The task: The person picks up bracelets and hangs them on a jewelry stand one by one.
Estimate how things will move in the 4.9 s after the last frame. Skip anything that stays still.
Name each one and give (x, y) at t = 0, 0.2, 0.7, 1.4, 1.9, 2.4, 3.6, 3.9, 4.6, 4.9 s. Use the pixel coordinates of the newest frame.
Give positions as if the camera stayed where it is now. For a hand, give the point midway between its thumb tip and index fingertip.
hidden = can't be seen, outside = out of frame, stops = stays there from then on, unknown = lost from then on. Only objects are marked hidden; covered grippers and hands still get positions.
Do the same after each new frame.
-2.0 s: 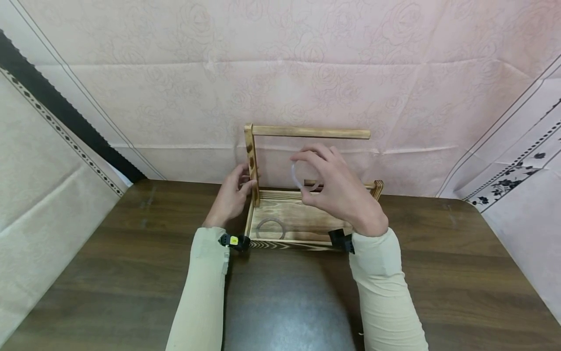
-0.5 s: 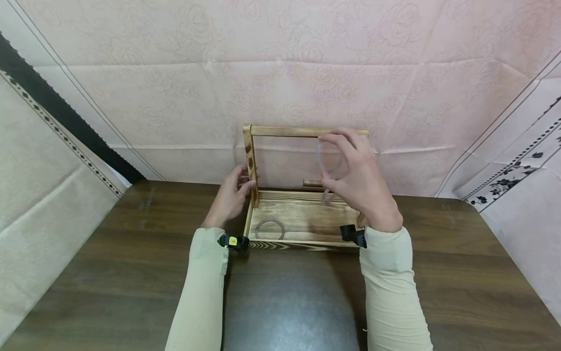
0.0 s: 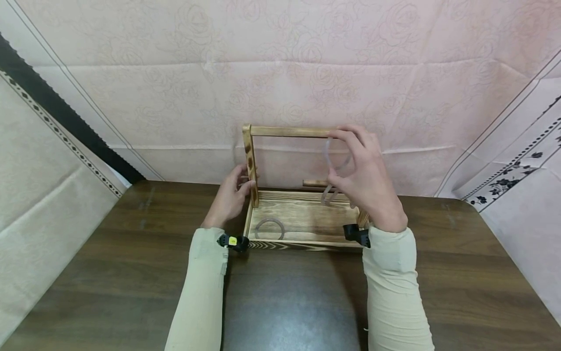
translucent pale lilac bangle: (339, 154) (342, 153) (349, 150) (356, 148) (359, 147) (357, 146) (349, 143) (346, 143) (339, 144) (335, 144)
right hand: (328, 154) (331, 153) (339, 150) (349, 146) (351, 145) (350, 144) (342, 142) (339, 142) (330, 143) (326, 144)

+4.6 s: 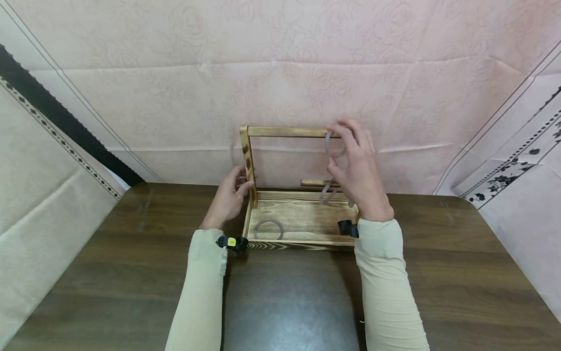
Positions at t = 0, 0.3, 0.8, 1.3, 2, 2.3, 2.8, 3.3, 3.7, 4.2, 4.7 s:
translucent pale lilac bangle: (337, 143) (333, 144) (328, 145) (321, 145) (314, 146) (310, 146) (303, 147) (298, 146) (295, 147) (292, 146) (287, 146)
right hand: (327, 143) (324, 144) (319, 144) (313, 146) (306, 147) (301, 147) (296, 148) (291, 149) (286, 147) (283, 147) (278, 147)

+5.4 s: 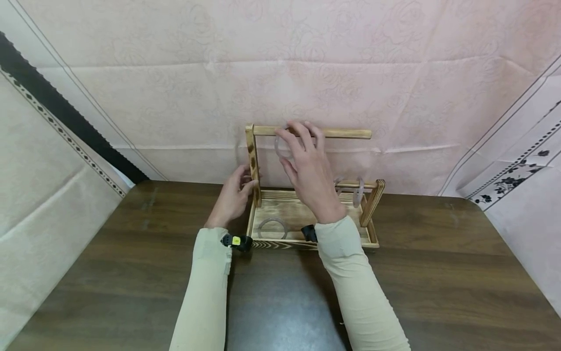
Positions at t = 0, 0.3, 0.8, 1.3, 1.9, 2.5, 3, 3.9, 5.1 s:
right hand: (276, 145) (275, 145) (270, 147) (269, 157) (266, 180) (266, 204) (265, 216) (265, 227) (266, 229)

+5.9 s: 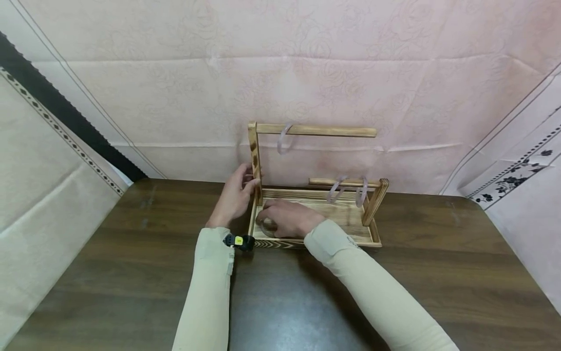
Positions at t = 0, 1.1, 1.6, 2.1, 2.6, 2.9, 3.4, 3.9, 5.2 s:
translucent grayish lilac bangle: (269, 225) (271, 225) (272, 223) (272, 223) (274, 222) (274, 220) (276, 218) (276, 214) (274, 203)
right hand: (265, 229) (266, 230) (266, 229) (266, 227) (268, 226) (267, 223) (266, 218) (266, 217) (262, 204)

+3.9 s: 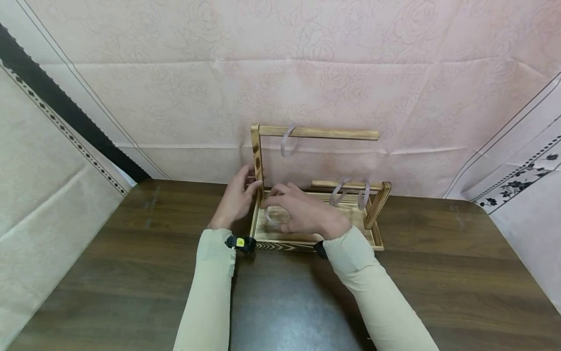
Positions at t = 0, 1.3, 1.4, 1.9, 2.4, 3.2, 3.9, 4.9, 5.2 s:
translucent grayish lilac bangle: (278, 216) (275, 205) (274, 204) (281, 197) (285, 192) (295, 184) (302, 178) (314, 170) (317, 168)
right hand: (268, 219) (264, 206) (263, 205) (269, 198) (274, 195) (282, 184) (290, 179) (302, 170) (305, 168)

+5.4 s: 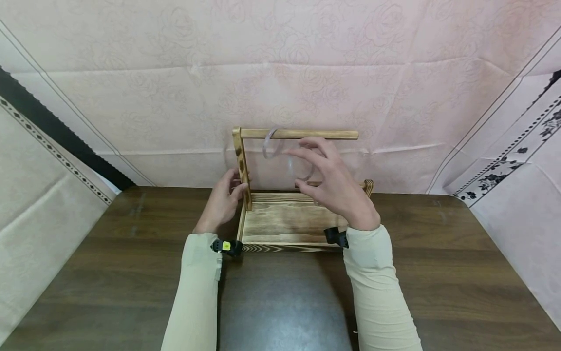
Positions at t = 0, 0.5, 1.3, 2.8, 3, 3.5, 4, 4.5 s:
translucent grayish lilac bangle: (302, 168) (305, 163) (313, 159) (333, 153) (336, 153) (341, 152) (348, 150) (352, 149)
right hand: (290, 167) (293, 164) (301, 160) (322, 153) (326, 152) (330, 151) (336, 150) (341, 149)

